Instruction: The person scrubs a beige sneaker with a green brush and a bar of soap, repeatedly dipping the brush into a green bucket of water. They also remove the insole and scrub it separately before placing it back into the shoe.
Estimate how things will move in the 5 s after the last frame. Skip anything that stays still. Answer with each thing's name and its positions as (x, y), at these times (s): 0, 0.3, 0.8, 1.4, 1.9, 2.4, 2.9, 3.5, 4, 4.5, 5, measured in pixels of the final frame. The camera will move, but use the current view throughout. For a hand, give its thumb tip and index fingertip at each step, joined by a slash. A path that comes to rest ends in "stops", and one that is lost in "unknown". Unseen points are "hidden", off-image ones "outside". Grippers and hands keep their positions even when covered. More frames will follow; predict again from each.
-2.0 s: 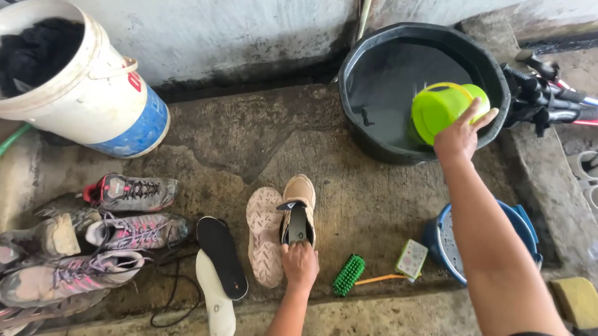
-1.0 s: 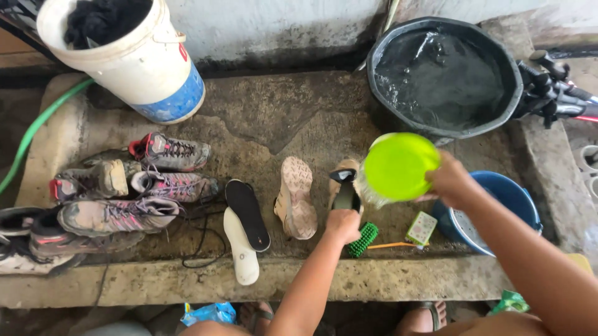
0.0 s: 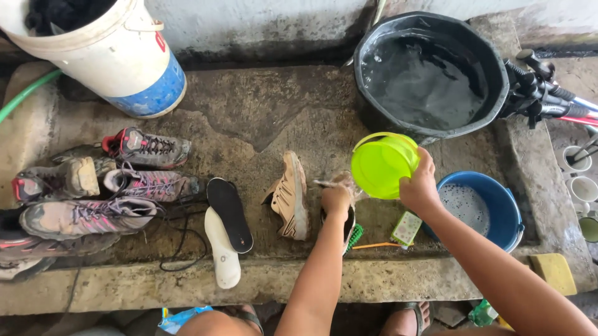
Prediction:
small lime green bucket: (385, 166) (387, 152) (383, 165) (385, 178) (375, 161) (381, 130) (448, 90) (422, 79) (378, 165) (380, 199) (380, 199)
beige sneaker: (340, 205) (334, 202) (346, 204) (349, 200) (341, 210) (330, 199) (331, 191) (339, 188) (313, 192) (314, 227) (313, 231)
left hand: (344, 183)/(342, 191) (374, 216)/(351, 203) (335, 192)/(332, 199) (364, 203)/(340, 190) (318, 215)/(334, 214) (310, 211)/(332, 203) (318, 205)/(313, 198) (349, 219)/(319, 192) (313, 222)/(290, 195) (313, 241)/(299, 201) (311, 248)/(304, 199)
right hand: (406, 179)/(420, 151) (406, 168)/(422, 137) (408, 183)/(417, 147) (410, 197)/(412, 157) (399, 189)/(406, 149) (402, 160)/(412, 130) (457, 118)/(468, 81) (438, 101)/(443, 85) (394, 181)/(399, 167) (369, 234)/(373, 231) (350, 245)/(360, 229)

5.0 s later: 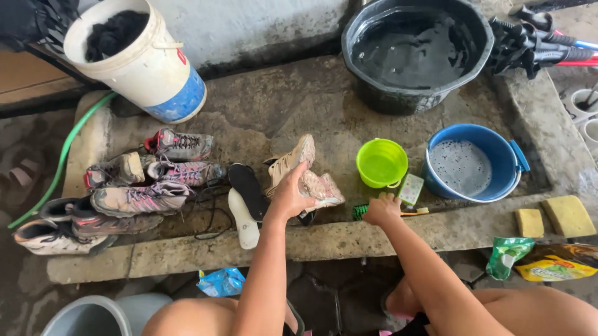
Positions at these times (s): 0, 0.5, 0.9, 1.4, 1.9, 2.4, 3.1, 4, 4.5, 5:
beige sneaker: (318, 191) (312, 194) (317, 200) (307, 186) (306, 191) (301, 192) (318, 192) (299, 203) (301, 199) (283, 197)
green scrub brush: (362, 212) (362, 196) (375, 171) (330, 178) (332, 189) (330, 196) (457, 177) (288, 181) (277, 190) (293, 187)
left hand: (317, 206)/(307, 165) (316, 205)/(296, 168) (330, 210)/(320, 173) (321, 189)/(308, 161) (311, 193)/(308, 166) (306, 196)/(300, 167) (325, 193)/(309, 165) (316, 208)/(294, 175) (301, 208)/(277, 182) (291, 211)/(269, 188)
right hand: (364, 216)/(373, 202) (357, 207)/(359, 192) (369, 173)/(369, 169) (336, 196)/(335, 174) (338, 204)/(336, 185) (336, 210)/(336, 193) (456, 175)/(472, 176) (292, 198)/(285, 185) (284, 203)/(274, 190) (300, 202)/(294, 185)

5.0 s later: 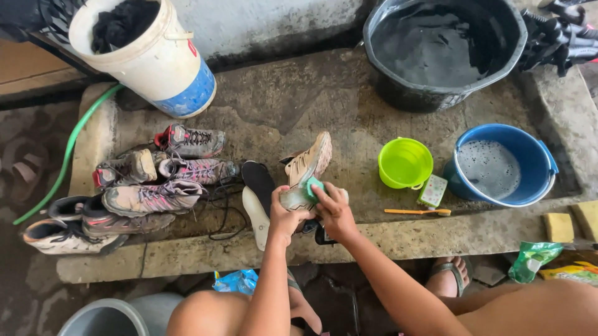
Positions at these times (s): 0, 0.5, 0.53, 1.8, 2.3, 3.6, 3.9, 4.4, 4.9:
beige sneaker: (305, 200) (311, 205) (314, 204) (339, 192) (334, 200) (332, 203) (331, 193) (328, 194) (313, 206)
green scrub brush: (315, 189) (332, 191) (343, 190) (355, 160) (332, 191) (327, 200) (396, 149) (375, 153) (307, 186)
left hand: (314, 214)/(289, 190) (315, 217)/(293, 188) (315, 217)/(293, 188) (350, 209)/(342, 170) (345, 213)/(348, 174) (330, 214)/(337, 179) (331, 176)/(327, 163) (318, 164)/(316, 162) (294, 181)/(302, 186)
right hand: (320, 204)/(315, 187) (334, 203)/(330, 189) (340, 203)/(337, 188) (363, 163)/(358, 148) (333, 201)/(322, 192) (330, 211)/(322, 206) (395, 157)/(395, 146) (381, 144)/(376, 138) (315, 200)/(310, 181)

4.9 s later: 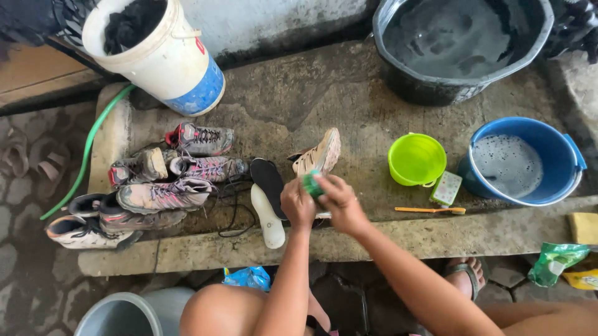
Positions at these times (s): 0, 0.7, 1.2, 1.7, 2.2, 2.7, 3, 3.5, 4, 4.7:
beige sneaker: (320, 203) (322, 206) (325, 204) (328, 202) (325, 201) (327, 203) (320, 199) (329, 187) (345, 197) (351, 186)
green scrub brush: (313, 184) (347, 195) (347, 195) (352, 193) (353, 188) (359, 184) (327, 181) (357, 183) (408, 154) (337, 177)
left hand: (300, 179)/(309, 184) (289, 186)/(307, 188) (290, 183)/(306, 184) (305, 170)/(306, 179) (288, 171)/(295, 181) (285, 172)/(294, 187) (298, 164)/(291, 172) (307, 162)/(295, 176) (340, 217)/(338, 172) (344, 199)/(341, 174)
right hand: (321, 198)/(317, 178) (352, 207)/(347, 193) (353, 203)/(349, 187) (359, 200)/(355, 185) (358, 192)/(352, 181) (362, 186)/(358, 175) (333, 191)/(330, 176) (358, 189)/(361, 177) (403, 161)/(416, 153) (339, 193)/(335, 174)

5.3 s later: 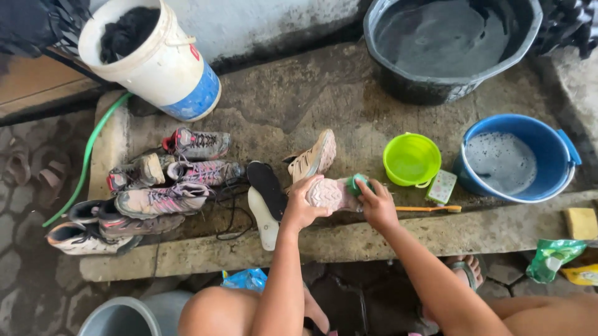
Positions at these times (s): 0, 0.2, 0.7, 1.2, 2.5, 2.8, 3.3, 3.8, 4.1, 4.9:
beige sneaker: (340, 194) (338, 194) (340, 195) (338, 195) (339, 196) (339, 199) (357, 186) (342, 188) (333, 189) (338, 199)
green scrub brush: (359, 185) (314, 196) (325, 195) (326, 192) (313, 197) (370, 166) (400, 167) (335, 166) (341, 177) (370, 172)
left hand: (329, 216)/(323, 177) (325, 215)/(318, 178) (328, 218)/(319, 180) (327, 218)/(316, 182) (331, 210)/(323, 182) (330, 222)/(322, 179) (367, 198)/(347, 167) (353, 183)/(331, 163) (344, 209)/(324, 170) (327, 226)/(311, 191)
right hand: (360, 196)/(357, 181) (319, 209)/(312, 195) (328, 208)/(321, 194) (329, 207)/(322, 190) (320, 207)/(307, 198) (374, 179)/(368, 166) (398, 167)/(401, 165) (347, 171)/(335, 155) (349, 185)/(342, 168) (377, 184)/(370, 172)

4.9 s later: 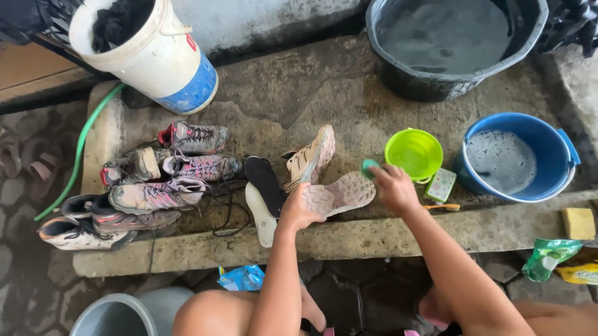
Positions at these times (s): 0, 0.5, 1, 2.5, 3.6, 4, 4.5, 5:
beige sneaker: (338, 195) (337, 199) (350, 157) (340, 161) (328, 186) (320, 174) (337, 181) (347, 197)
green scrub brush: (370, 168) (405, 159) (336, 165) (346, 169) (413, 143) (404, 164) (335, 164) (350, 151)
left hand: (326, 222)/(310, 186) (338, 217)/(330, 184) (344, 192)/(322, 169) (337, 198)/(315, 168) (333, 185)/(323, 184) (322, 179)/(318, 168) (344, 184)/(340, 167) (348, 197)/(345, 174)
right hand: (377, 180)/(370, 168) (401, 169)/(401, 160) (343, 177)/(331, 162) (362, 174)/(343, 172) (417, 146)/(408, 139) (404, 168)/(405, 164) (343, 178)/(324, 165) (359, 163)/(345, 154)

